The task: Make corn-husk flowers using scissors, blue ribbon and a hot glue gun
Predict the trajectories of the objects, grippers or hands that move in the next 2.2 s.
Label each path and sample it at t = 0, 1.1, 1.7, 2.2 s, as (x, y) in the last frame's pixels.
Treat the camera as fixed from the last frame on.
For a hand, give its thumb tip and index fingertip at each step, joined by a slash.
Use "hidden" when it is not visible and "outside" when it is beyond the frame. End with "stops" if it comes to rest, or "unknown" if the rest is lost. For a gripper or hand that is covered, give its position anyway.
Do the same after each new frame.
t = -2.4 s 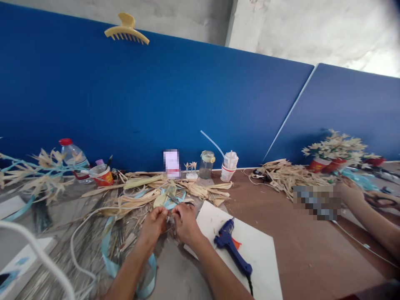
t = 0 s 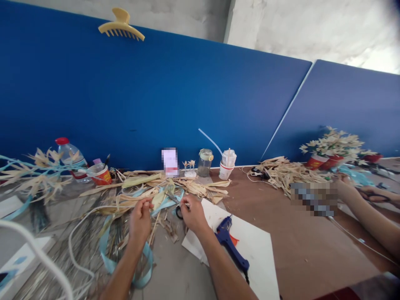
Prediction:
right hand: (184, 205)/(179, 206) (179, 217)/(174, 218) (153, 245)/(150, 244) (154, 239)/(149, 242)

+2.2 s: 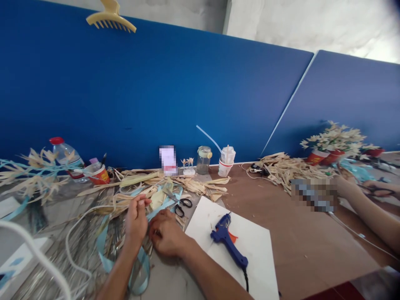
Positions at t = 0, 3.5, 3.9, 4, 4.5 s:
small corn-husk piece: (146, 199) (163, 205) (150, 203) (151, 204) (159, 206)
right hand: (152, 238)/(147, 241) (173, 209)/(168, 211) (168, 223)/(162, 227) (166, 227)/(160, 233) (164, 250)/(158, 261)

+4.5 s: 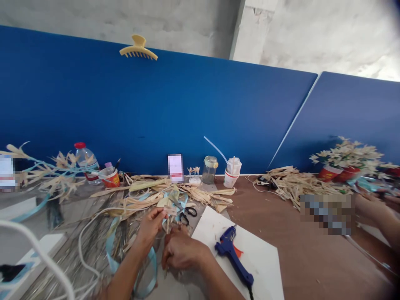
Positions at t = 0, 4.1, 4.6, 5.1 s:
black-handled scissors: (184, 212) (173, 230) (173, 232) (176, 229)
small corn-husk piece: (166, 212) (154, 209) (153, 209) (156, 208)
left hand: (167, 210)/(167, 214) (155, 206)/(151, 209) (154, 207)/(151, 209) (158, 207)/(159, 207)
right hand: (168, 258)/(162, 270) (170, 235)/(166, 231) (169, 238)/(165, 233) (169, 233)/(167, 229)

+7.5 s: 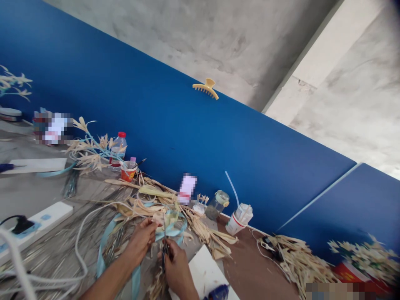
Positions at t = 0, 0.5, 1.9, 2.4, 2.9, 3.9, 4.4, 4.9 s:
black-handled scissors: (166, 247) (164, 248) (164, 253) (161, 253) (161, 254) (163, 253) (166, 253) (178, 239)
right hand: (163, 253)/(160, 239) (161, 255)/(158, 244) (161, 253)/(156, 249) (159, 253)/(153, 251) (158, 255)/(153, 253) (161, 254)/(156, 250) (163, 254)/(158, 252) (176, 250)/(179, 233)

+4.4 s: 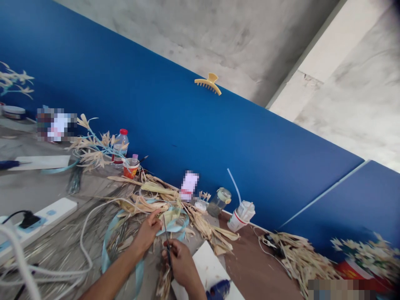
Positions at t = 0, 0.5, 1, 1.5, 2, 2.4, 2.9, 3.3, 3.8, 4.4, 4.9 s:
black-handled scissors: (168, 248) (180, 235) (181, 234) (182, 232) (184, 234) stops
small corn-husk piece: (162, 216) (163, 221) (167, 223) (168, 225) (178, 230) (176, 230) (181, 230) (181, 229) (180, 234) (180, 233) (177, 230)
left hand: (164, 220)/(164, 210) (165, 219)/(162, 222) (171, 222)/(167, 226) (172, 223)/(167, 228) (174, 225)/(175, 230) (170, 221)/(172, 229) (177, 237)/(181, 233) (178, 239)/(181, 228) (178, 243)/(177, 241) (175, 233)/(172, 230) (175, 232)/(173, 228)
right hand: (165, 249)/(161, 247) (178, 246)/(181, 229) (182, 245)/(186, 226) (183, 239)/(183, 227) (184, 231)/(180, 236) (183, 231)/(181, 236) (184, 235)/(184, 229) (184, 235)/(185, 228) (182, 238)/(183, 228) (191, 229)/(192, 224) (183, 228)/(181, 227)

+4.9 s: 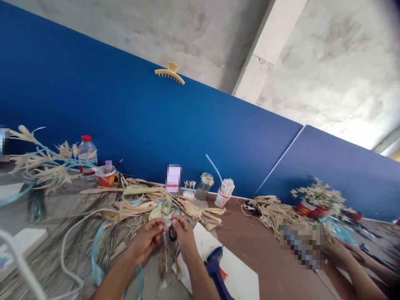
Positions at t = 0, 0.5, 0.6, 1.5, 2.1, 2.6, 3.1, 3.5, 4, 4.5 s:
small corn-husk piece: (168, 223) (175, 222) (174, 222) (172, 226) (171, 226) (173, 229) (172, 219) (163, 219) (167, 224) (161, 219)
long frayed corn-husk strip: (165, 261) (165, 261) (165, 261) (165, 261) (165, 261) (165, 261) (165, 261) (165, 264) (180, 257) (196, 251)
left hand: (167, 225)/(164, 222) (166, 235)/(174, 227) (167, 234)/(174, 227) (172, 230)/(172, 230) (170, 229)/(170, 228) (173, 232)/(172, 234) (166, 223)/(164, 222) (165, 221)/(163, 220) (169, 226)/(167, 227) (162, 218)/(159, 219)
right hand: (174, 219)/(172, 219) (177, 220)/(177, 228) (178, 222)/(178, 227) (176, 222)/(176, 228) (189, 215)/(187, 220) unknown

